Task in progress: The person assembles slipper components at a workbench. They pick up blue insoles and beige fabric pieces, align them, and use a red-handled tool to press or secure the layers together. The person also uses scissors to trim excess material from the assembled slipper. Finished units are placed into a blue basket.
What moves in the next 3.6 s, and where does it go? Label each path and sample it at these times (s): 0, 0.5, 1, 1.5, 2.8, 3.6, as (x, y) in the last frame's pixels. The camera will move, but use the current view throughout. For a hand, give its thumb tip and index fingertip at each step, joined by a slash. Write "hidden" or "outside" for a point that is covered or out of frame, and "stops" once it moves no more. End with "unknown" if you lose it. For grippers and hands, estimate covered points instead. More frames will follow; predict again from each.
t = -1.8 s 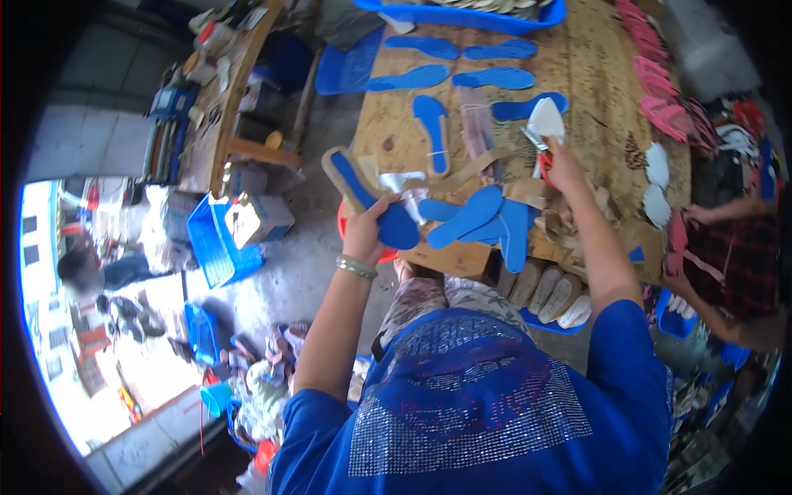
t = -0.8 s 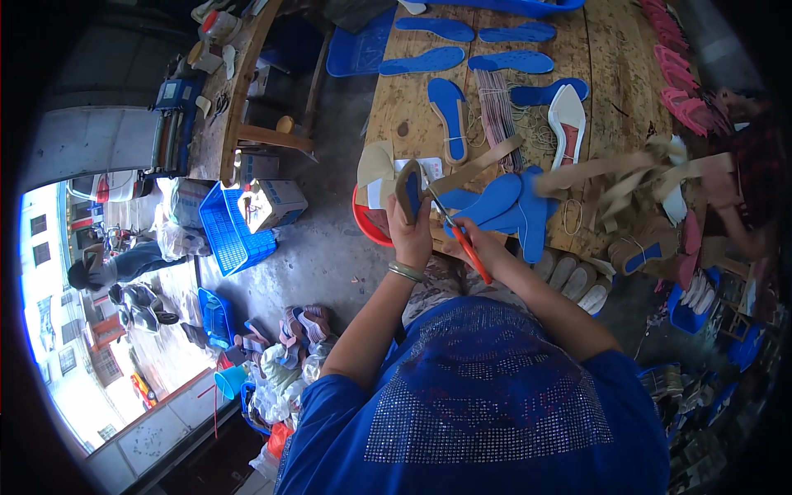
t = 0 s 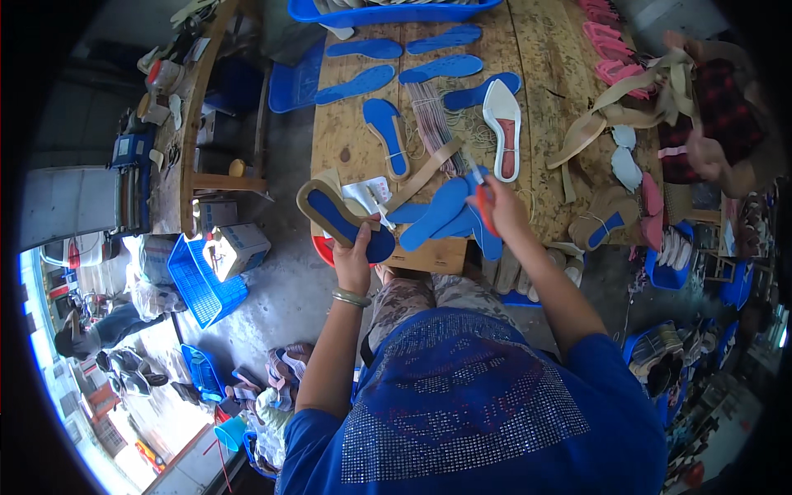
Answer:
blue insole with tan edging: (344, 220) (382, 225) (400, 218) (405, 255) (334, 215) (341, 221)
orange-handled scissors: (480, 196) (527, 214) stops
white paper slips: (369, 197) (369, 197) (369, 197) (369, 197) (369, 202) (365, 175)
left hand: (365, 226)/(370, 219) (400, 230)/(409, 226) (422, 230)/(429, 226) (396, 234)/(426, 234) (339, 225)/(340, 231) (348, 217)/(347, 221)
right hand: (473, 198)/(485, 179) (525, 220)/(534, 203) (433, 244)/(419, 244) (422, 280)/(418, 278) (390, 184)/(400, 177) (387, 158)/(395, 152)

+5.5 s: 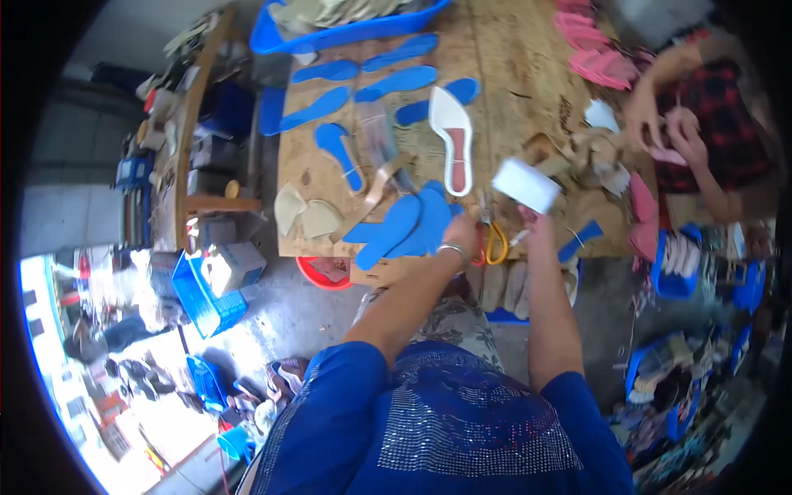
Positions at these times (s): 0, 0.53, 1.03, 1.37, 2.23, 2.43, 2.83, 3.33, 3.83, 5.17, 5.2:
blue insole with tan edging: hidden hidden (475, 210) (475, 209) (372, 221) (373, 226) (363, 238) (368, 240) (372, 237) (358, 193) (358, 194)
white paper slips: (526, 186) (527, 186) (514, 192) (514, 194) (503, 179) stops
left hand: (477, 243)/(467, 227) (479, 240)/(471, 220) (474, 230)/(464, 220) (479, 225)/(473, 221) (385, 220)/(387, 230) (388, 225)/(393, 233) (384, 242)/(383, 246) (390, 240)/(400, 243) (378, 186)/(406, 218) (342, 178)/(380, 183) (342, 178)/(379, 183)
right hand: (530, 205)/(529, 200) (530, 207)/(529, 205) (515, 208)/(514, 206) (519, 211)/(521, 211) (391, 168)/(392, 183) (385, 172)/(390, 178) (377, 183)/(385, 188) (383, 190)/(388, 196) (392, 178)/(396, 200) (368, 214)/(372, 222) (370, 219)/(374, 228)

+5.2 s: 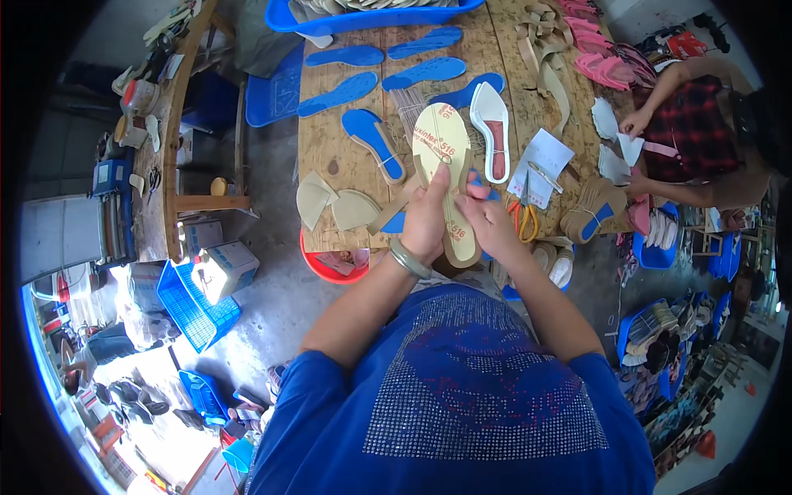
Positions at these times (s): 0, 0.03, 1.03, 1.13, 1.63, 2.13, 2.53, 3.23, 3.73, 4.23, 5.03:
blue insole with tan edging: (445, 179) (444, 180) (452, 169) (448, 170) (474, 165) (487, 166) (487, 150) (587, 135) (610, 151) (608, 156) (524, 162)
bundle of tan-edged blue insoles: (374, 145) (374, 145) (374, 145) (374, 145) (372, 144) (365, 143) (395, 152) (489, 177) (477, 202) (493, 208) (502, 163)
white rubber band: (387, 161) (387, 161) (387, 161) (387, 161) (388, 162) (393, 170) (399, 177) (487, 215) (480, 239) (496, 246) hidden
left hand: (439, 164)/(468, 172) (437, 165)/(466, 171) (454, 187)/(471, 197) (457, 192)/(466, 197) (392, 165)/(372, 173) (379, 152)/(379, 154) (390, 154)/(412, 157) (479, 178)/(498, 182) (471, 200)/(492, 199) (472, 206)/(505, 205) (513, 181)/(521, 172)
right hand: (459, 201)/(451, 209) (460, 206)/(452, 215) (457, 241)/(457, 239) (452, 243)/(455, 227) (456, 225)/(459, 193) (465, 221)/(469, 187) (489, 191)/(473, 165) (563, 173)/(585, 160) (606, 189)/(590, 163) (616, 196)/(586, 175) (520, 218)/(536, 183)

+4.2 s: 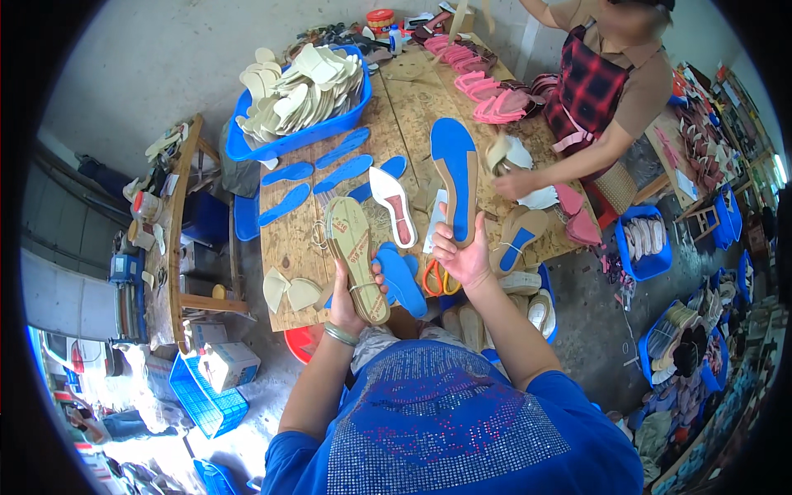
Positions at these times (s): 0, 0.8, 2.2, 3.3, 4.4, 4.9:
blue insole with tan edging: (455, 179) (383, 217) (367, 215) (345, 237) (286, 258) (315, 245)
bundle of tan-edged blue insoles: (356, 257) (360, 222) (342, 209) (320, 234) (271, 258) (300, 247)
white rubber band: (364, 286) hidden hidden hidden (349, 295) (350, 218)
left hand: (334, 259)/(374, 254) (374, 233)/(391, 226) (357, 229)/(377, 224) (334, 239)/(358, 238) (287, 261)/(297, 258) (318, 251)/(316, 251)
right hand: (484, 211)/(440, 205) (386, 261)/(406, 230) (365, 254)/(385, 230) (366, 255)/(361, 247) (350, 287)/(353, 289) (352, 212)/(352, 210)

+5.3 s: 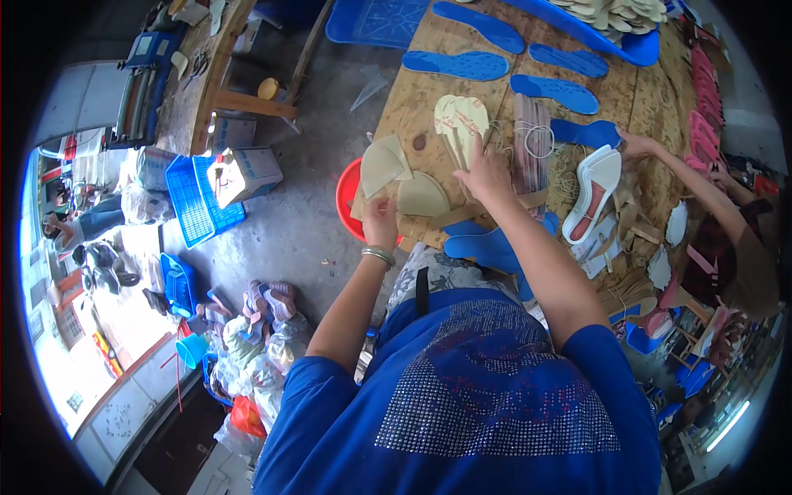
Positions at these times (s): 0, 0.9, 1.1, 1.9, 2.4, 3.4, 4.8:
blue insole with tan edging: (471, 136) (466, 148) (458, 154) (470, 197) (466, 196) (500, 211) (441, 315)
beige fabric toe piece: (385, 162) (383, 160) (384, 161) (427, 152) (427, 152) (472, 228) (408, 295)
stack of beige fabric toe pieces: (422, 196) (422, 196) (422, 196) (429, 198) (400, 209) stops
left hand: (397, 201)/(387, 196) (377, 177)/(364, 170) (377, 179)/(373, 173) (423, 208)/(404, 199) (393, 213)/(370, 196) (464, 229)/(489, 220) (387, 283)/(422, 269)
right hand: (462, 171)/(480, 133) (464, 188)/(475, 160) (457, 193)/(461, 163) (472, 233)/(475, 198) (464, 225)/(468, 189) (505, 227)/(489, 203) (444, 346)/(455, 321)

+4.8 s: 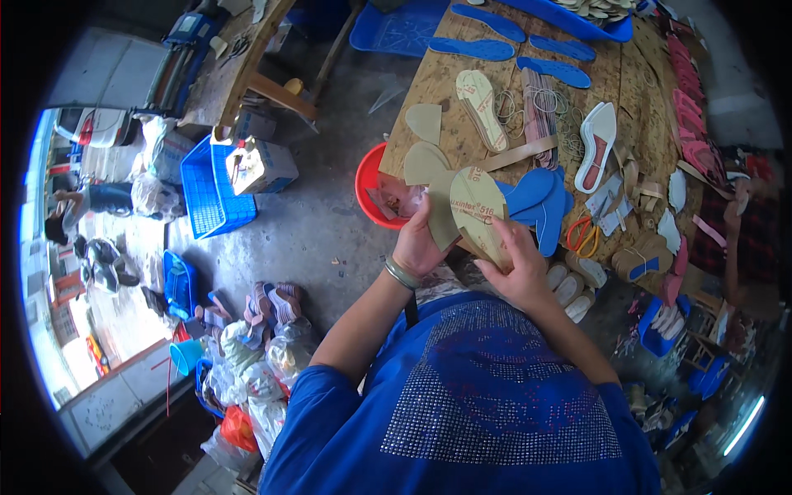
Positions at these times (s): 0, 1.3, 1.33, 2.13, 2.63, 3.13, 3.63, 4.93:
blue insole with tan edging: (480, 219) (365, 187) (365, 187) (403, 169) (415, 181) (475, 159) (458, 170) (451, 126)
beige fabric toe piece: (443, 210) (342, 178) (342, 178) (389, 150) (410, 169) (454, 126) (451, 139) hidden
left hand: (424, 193)/(457, 185) (318, 161)/(358, 149) (317, 160)/(357, 148) (377, 150)/(398, 141) (401, 171)/(409, 168) (431, 139)/(434, 136) (427, 122)/(433, 136) (412, 171)/(399, 168)
right hand: (482, 264)/(496, 217) (376, 240)/(371, 192) (376, 238)/(370, 191) (418, 222)/(412, 174) (433, 215)/(423, 177) (503, 156)/(469, 174) (478, 151)/(463, 157) (479, 135)/(492, 109)

